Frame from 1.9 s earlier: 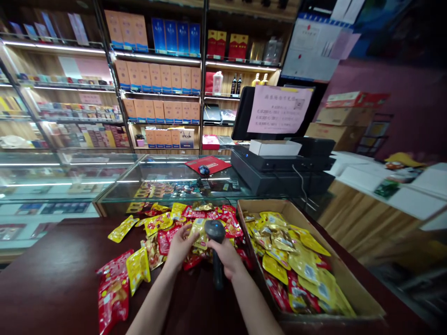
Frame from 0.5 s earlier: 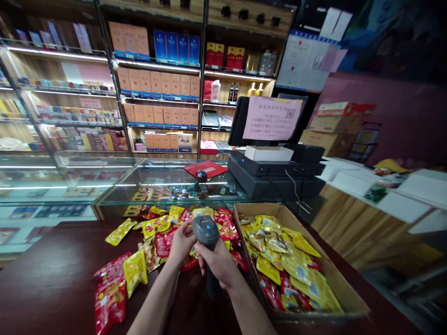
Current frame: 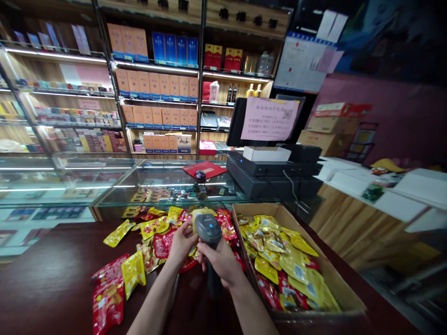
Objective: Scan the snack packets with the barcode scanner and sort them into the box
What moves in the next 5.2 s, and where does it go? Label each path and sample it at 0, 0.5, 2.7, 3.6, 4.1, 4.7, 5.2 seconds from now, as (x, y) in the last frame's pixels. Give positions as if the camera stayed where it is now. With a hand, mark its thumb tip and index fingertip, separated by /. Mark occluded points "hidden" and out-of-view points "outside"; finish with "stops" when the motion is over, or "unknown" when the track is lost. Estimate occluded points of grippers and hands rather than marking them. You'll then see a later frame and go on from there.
black barcode scanner: (210, 247) (240, 236) (192, 246) (216, 233) (210, 239) (207, 245) (230, 235)
pale yellow snack packet: (203, 221) (218, 221) (294, 244) stops
red snack packet: hidden hidden (184, 252) (199, 232) (200, 205) (200, 206) (210, 226)
left hand: (205, 235)/(198, 226) (204, 209)/(220, 214) (180, 233)/(179, 227) (198, 228)/(195, 227) (201, 205)/(200, 207) (200, 205)/(199, 205) (201, 213)/(204, 219)
right hand: (198, 244)/(198, 246) (230, 228)/(229, 221) (181, 242)/(181, 236) (207, 229)/(209, 222) (199, 234)/(200, 237) (195, 243)/(197, 246) (221, 225)/(221, 222)

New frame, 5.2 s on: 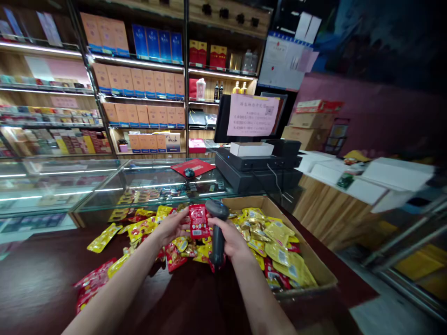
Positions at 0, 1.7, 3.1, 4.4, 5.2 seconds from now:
black barcode scanner: (218, 228) (192, 238) (196, 259) (199, 259) (274, 242)
red snack packet: (199, 221) (252, 213) stops
yellow snack packet: hidden (174, 235) (187, 208) (190, 209) (240, 225)
left hand: (189, 209)/(193, 215) (150, 225)/(163, 230) (188, 208)/(186, 208) (191, 208)/(189, 208) (232, 207)/(243, 223)
right hand: (209, 219)/(209, 216) (180, 233)/(182, 231) (181, 254)/(185, 252) (185, 255)/(188, 258) (260, 232)/(259, 224)

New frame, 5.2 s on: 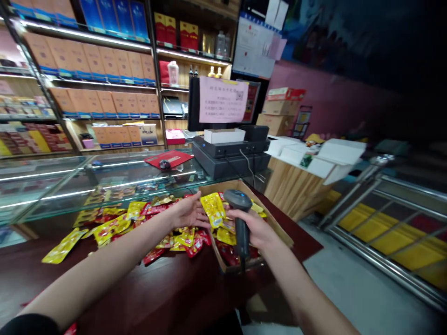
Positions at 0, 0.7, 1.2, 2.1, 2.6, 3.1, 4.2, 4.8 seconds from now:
black barcode scanner: (240, 219) (254, 213) (191, 222) (184, 223) (180, 268) (197, 321) outside (154, 303)
yellow snack packet: (214, 209) (231, 207) (241, 205) stops
yellow snack packet: hidden hidden (167, 221) (164, 234) (161, 264) (170, 276) (167, 258) (155, 241)
left hand: (203, 193)/(215, 206) (196, 187)/(207, 197) (135, 211)/(147, 218) (163, 231)/(163, 226) (163, 250)/(167, 245) (167, 272)/(167, 268) (164, 257)/(157, 254) (153, 240)/(147, 234)
right hand: (228, 212)/(228, 205) (244, 207)/(241, 202) (180, 221)/(181, 218) (175, 225)/(175, 223) (172, 274)/(168, 265) (180, 328)/(179, 319) outside (137, 302)/(141, 303)

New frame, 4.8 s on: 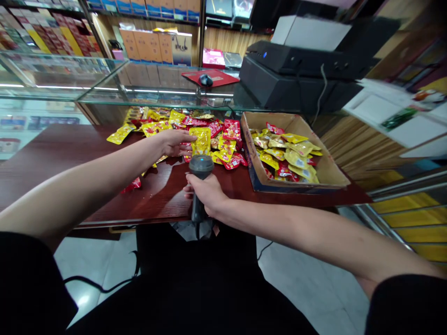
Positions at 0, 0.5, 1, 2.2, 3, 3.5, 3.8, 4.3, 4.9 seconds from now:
black barcode scanner: (200, 181) (199, 180) (201, 180) (344, 102) (227, 122) (226, 125) (227, 136) (223, 146) (218, 163)
red snack packet: hidden hidden hidden hidden (211, 123) (210, 132) (202, 125) (202, 121) (213, 118)
left hand: (198, 140)/(192, 135) (198, 141)/(192, 135) (200, 142)/(194, 136) (272, 53)/(275, 83) (199, 121)/(203, 126) (213, 128)/(210, 128) (203, 119)/(200, 123) (205, 119)/(198, 121) (216, 110)/(211, 114)
right hand: (186, 176)/(189, 178) (186, 174)/(189, 178) (188, 176)/(191, 179) (335, 90)/(334, 88) (218, 112)/(220, 108) (217, 122)/(218, 120) (217, 133)/(217, 130) (211, 143)/(212, 141) (205, 158)/(208, 161)

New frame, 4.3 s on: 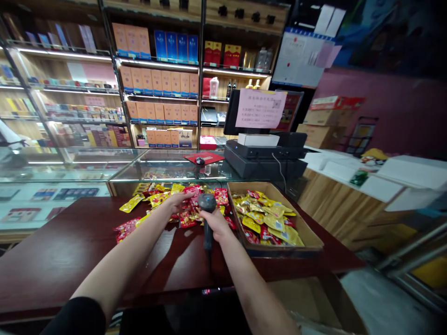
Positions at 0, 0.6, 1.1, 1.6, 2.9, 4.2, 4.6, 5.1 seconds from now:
black barcode scanner: (207, 216) (204, 230) (204, 232) (209, 229) (242, 206) (211, 214) (203, 221) (204, 225)
red snack packet: (193, 195) (201, 194) (202, 195) (204, 196) (222, 197) (250, 196) stops
yellow snack packet: hidden hidden hidden hidden hidden (195, 204) (197, 192) (199, 192)
left hand: (196, 194)/(191, 195) (202, 189)/(200, 191) (203, 189)/(201, 191) (203, 192)/(200, 193) (205, 181)/(216, 188) (199, 203)/(199, 206) (199, 190)/(197, 194) (200, 190)/(198, 193)
right hand: (199, 214)/(200, 212) (194, 226)/(197, 228) (194, 228)/(196, 230) (199, 223)/(200, 224) (236, 198)/(236, 197) (203, 212)/(202, 207) (193, 218)/(196, 222) (195, 223)/(198, 225)

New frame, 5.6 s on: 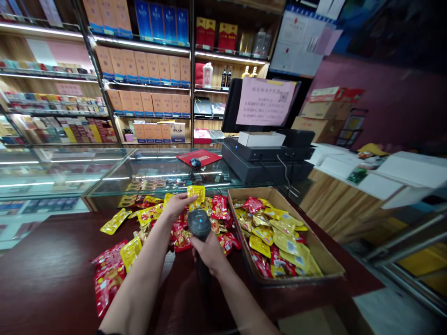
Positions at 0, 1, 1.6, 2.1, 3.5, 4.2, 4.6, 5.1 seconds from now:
black barcode scanner: (200, 240) (201, 241) (250, 217) (308, 206) (211, 239) (216, 222) (218, 230) (210, 239)
yellow snack packet: (196, 197) (197, 197) (232, 202) hidden hidden hidden hidden hidden
gold snack packet: hidden hidden hidden hidden (192, 229) (197, 221) (200, 212) (199, 206)
left hand: (198, 198)/(197, 198) (199, 197)/(199, 197) (224, 193)/(229, 192) (256, 172)/(263, 183) (190, 233)/(192, 229) (198, 214)/(197, 214) (198, 209)/(196, 210) (199, 201)/(198, 202)
right hand: (189, 239)/(193, 244) (191, 239)/(193, 245) (241, 208)/(241, 202) (299, 195)/(297, 194) (202, 235)/(202, 231) (207, 218)/(205, 210) (207, 226)/(207, 219) (200, 234)/(202, 237)

